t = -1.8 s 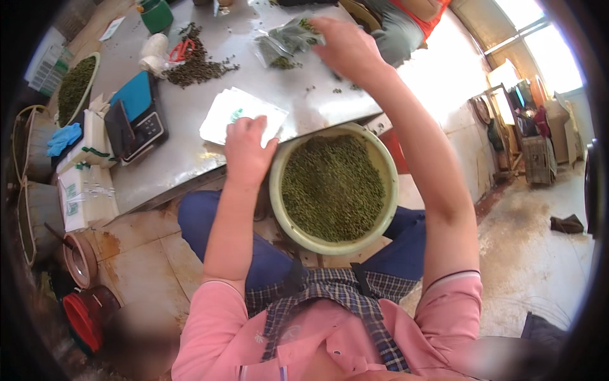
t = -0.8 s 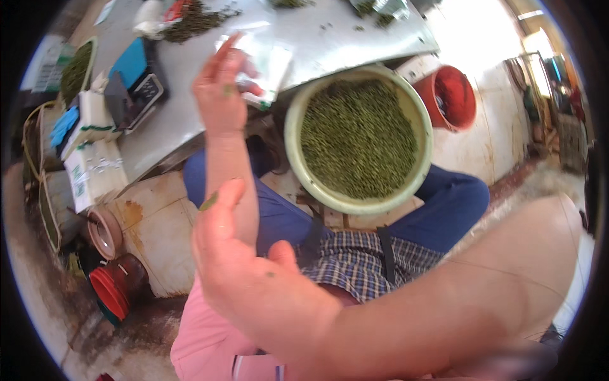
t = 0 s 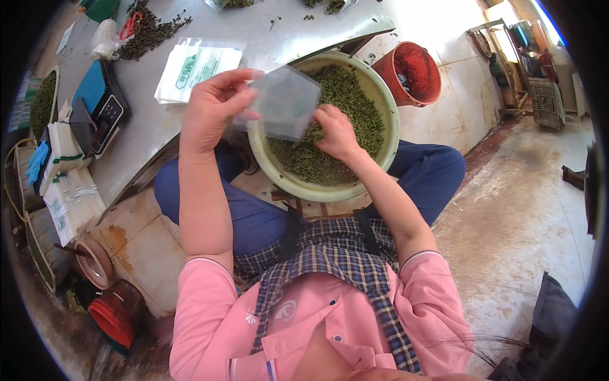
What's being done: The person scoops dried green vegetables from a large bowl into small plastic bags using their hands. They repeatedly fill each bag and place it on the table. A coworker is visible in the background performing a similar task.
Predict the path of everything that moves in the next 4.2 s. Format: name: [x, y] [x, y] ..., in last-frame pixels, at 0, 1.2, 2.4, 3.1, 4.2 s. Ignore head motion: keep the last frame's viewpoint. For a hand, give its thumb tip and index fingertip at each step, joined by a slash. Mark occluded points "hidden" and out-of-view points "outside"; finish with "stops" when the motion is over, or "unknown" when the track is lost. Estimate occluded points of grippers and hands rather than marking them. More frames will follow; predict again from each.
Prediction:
small clear plastic bag: [281, 103] [294, 92] [297, 105] [300, 105] [328, 112]
left hand: [253, 89]/[256, 78] [301, 105]/[300, 87] [322, 121]/[327, 103] [329, 122]/[335, 99] [315, 123]/[323, 97]
right hand: [318, 138]/[314, 121] [325, 110]/[325, 83] [327, 111]/[333, 104] [322, 113]/[329, 108] [349, 111]/[346, 99]

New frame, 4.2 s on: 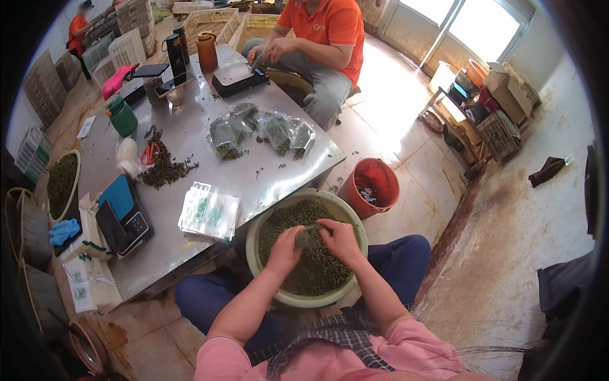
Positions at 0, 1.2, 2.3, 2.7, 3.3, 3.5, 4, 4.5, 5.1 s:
small clear plastic bag: [306, 237] [300, 220] [269, 122] [269, 122] [269, 122] [269, 122] hidden hidden hidden
small clear plastic bag: [209, 211] [209, 211] [216, 210] [272, 233] [279, 227] [277, 225] [283, 228] [294, 231] [300, 228]
left hand: [298, 248]/[301, 227] [294, 240]/[283, 206] [234, 214]/[231, 201] [264, 233]/[265, 224] [288, 235]/[291, 230] [285, 235]/[287, 226] [293, 236]/[291, 222] [308, 240]/[311, 231] [289, 241]/[290, 215]
right hand: [322, 233]/[318, 225] [309, 222]/[307, 220] [311, 282]/[301, 255] [303, 254]/[299, 240] [302, 239]/[300, 223] [304, 233]/[297, 216] [304, 238]/[301, 219] [305, 237]/[310, 226] [312, 233]/[310, 228]

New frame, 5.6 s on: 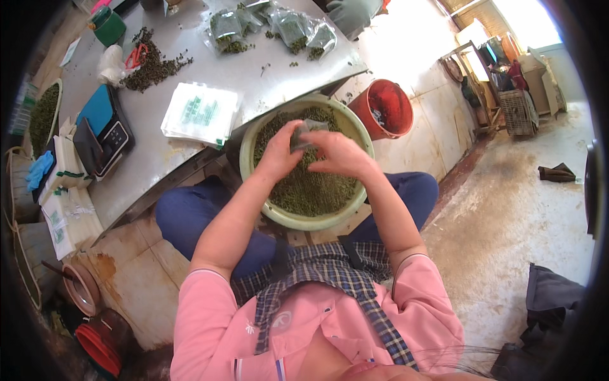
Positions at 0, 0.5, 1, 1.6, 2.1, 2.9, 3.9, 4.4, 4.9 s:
small clear plastic bag: [308, 134] [296, 18] hidden hidden hidden hidden hidden hidden hidden
small clear plastic bag: [202, 113] [202, 113] [205, 111] [269, 123] [287, 148] [280, 129] [283, 129] [281, 137] [312, 137]
left hand: [302, 149]/[301, 122] [231, 125]/[223, 105] [214, 114]/[214, 102] [214, 129]/[230, 104] [273, 139]/[274, 140] [287, 140]/[289, 131] [295, 139]/[298, 127] [307, 149]/[313, 132] [294, 149]/[301, 121]
right hand: [312, 168]/[304, 142] [305, 8]/[304, 5] [295, 172]/[293, 153] [286, 173]/[280, 150] [319, 145]/[324, 134] [306, 145]/[305, 121] [308, 141]/[306, 128] [309, 144]/[314, 124] [319, 139]/[321, 131]

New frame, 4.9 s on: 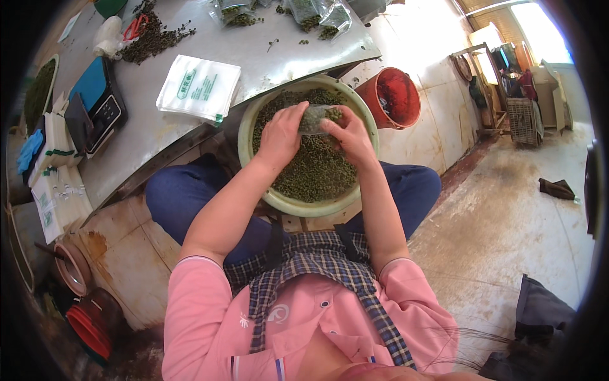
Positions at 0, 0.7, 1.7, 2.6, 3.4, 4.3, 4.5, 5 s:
small clear plastic bag: [318, 119] [315, 114] hidden outside hidden hidden hidden hidden
small clear plastic bag: [200, 88] [200, 88] [206, 78] [280, 131] [278, 115] [294, 115] [294, 116] [308, 68]
left hand: [297, 131]/[307, 102] [311, 131]/[309, 103] [225, 88]/[224, 83] [262, 115]/[265, 107] [292, 119]/[294, 115] [309, 143]/[318, 118] [302, 133]/[309, 112] [241, 90]/[239, 68]
right hand: [325, 122]/[328, 114] [347, 148]/[341, 123] [291, 120]/[291, 106] [295, 154]/[293, 135] [321, 126]/[320, 103] [312, 124]/[318, 111] [320, 128]/[319, 115] [328, 67]/[322, 58]

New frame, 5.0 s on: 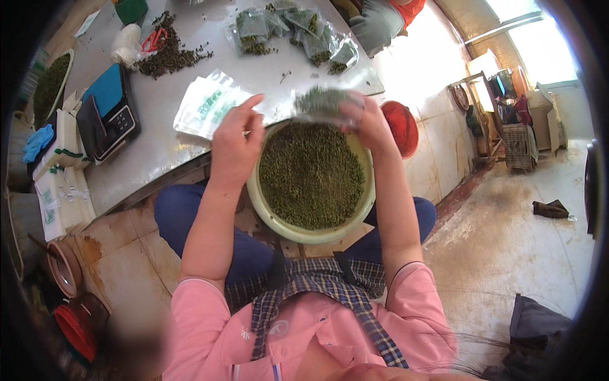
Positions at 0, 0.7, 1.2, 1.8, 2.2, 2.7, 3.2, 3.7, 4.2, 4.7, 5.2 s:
small clear plastic bag: [322, 104] [289, 13] [289, 13] hidden hidden hidden hidden hidden hidden hidden hidden
small clear plastic bag: [211, 105] [220, 107] [276, 139] [295, 149] [305, 150] [306, 147] [309, 150] [320, 141] [321, 140] [322, 148] [322, 155]
left hand: [259, 119]/[258, 98] [238, 114]/[239, 110] [259, 125]/[273, 111] [293, 146]/[294, 141] [303, 152]/[306, 145] [307, 160]/[311, 146] [310, 165]/[313, 144] [306, 162]/[308, 134] [310, 159]/[317, 134] [306, 163]/[317, 137] [319, 169]/[322, 142]
right hand: [338, 104]/[333, 93] [299, 195]/[300, 174] [298, 196]/[290, 170] [326, 180]/[328, 173] [337, 163]/[340, 150] [321, 155]/[323, 136] [323, 161]/[323, 146] [340, 147]/[332, 147] [324, 193]/[325, 183] [349, 148]/[346, 139] [321, 171]/[324, 161]

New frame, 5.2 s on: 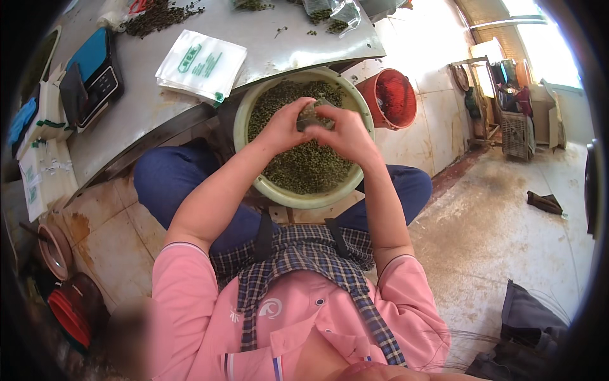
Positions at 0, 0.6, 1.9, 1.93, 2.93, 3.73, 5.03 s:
small clear plastic bag: [315, 115] [311, 108] [307, 99] [307, 98] [312, 104] [326, 75] hidden
small clear plastic bag: [202, 67] [202, 67] [202, 67] [202, 67] [202, 67] [202, 67] [240, 64]
left hand: [311, 129]/[315, 100] [308, 121]/[308, 101] [306, 116]/[302, 86] [306, 116]/[302, 85] [306, 122]/[306, 95] [300, 111]/[293, 74] [239, 65]/[243, 47]
right hand: [314, 129]/[317, 120] [352, 132]/[353, 128] [291, 162]/[296, 139] [287, 161]/[293, 139] [332, 118]/[329, 95] [343, 79]/[337, 73] [282, 168]/[289, 120]

